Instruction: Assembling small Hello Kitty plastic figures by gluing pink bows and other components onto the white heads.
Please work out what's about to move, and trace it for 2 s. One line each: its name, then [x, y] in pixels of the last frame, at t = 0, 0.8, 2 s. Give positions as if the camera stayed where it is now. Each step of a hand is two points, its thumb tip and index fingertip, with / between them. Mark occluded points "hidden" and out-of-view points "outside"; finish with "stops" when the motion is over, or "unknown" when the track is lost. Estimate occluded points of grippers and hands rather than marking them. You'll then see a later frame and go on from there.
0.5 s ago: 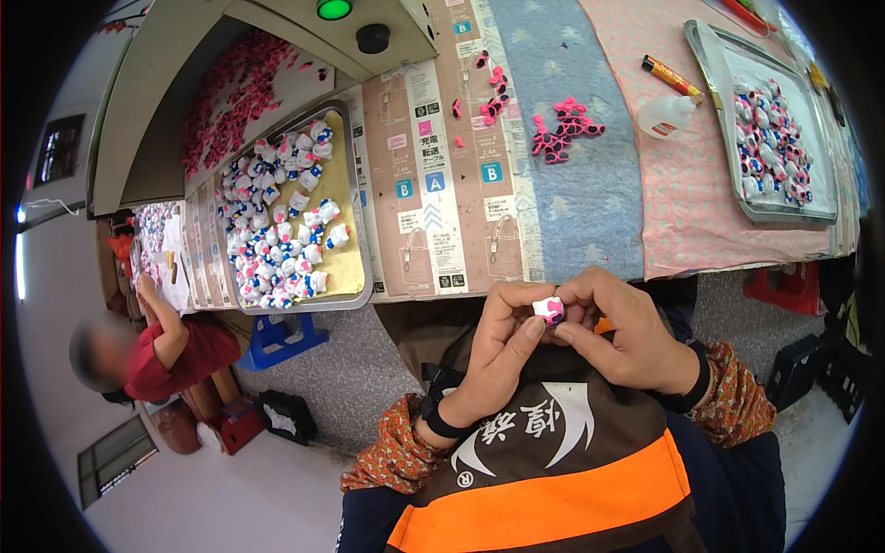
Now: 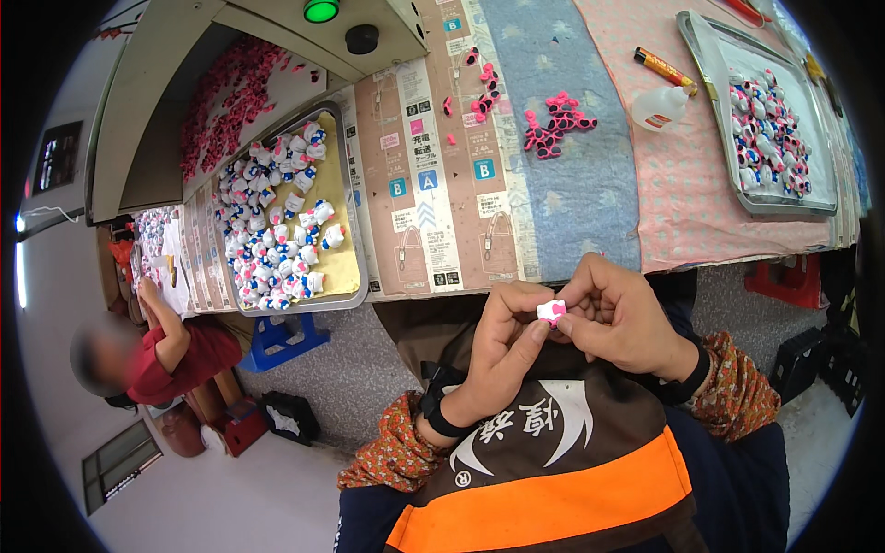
left hand: [543, 326]/[545, 297] [546, 332]/[546, 308] [525, 310]/[541, 301]

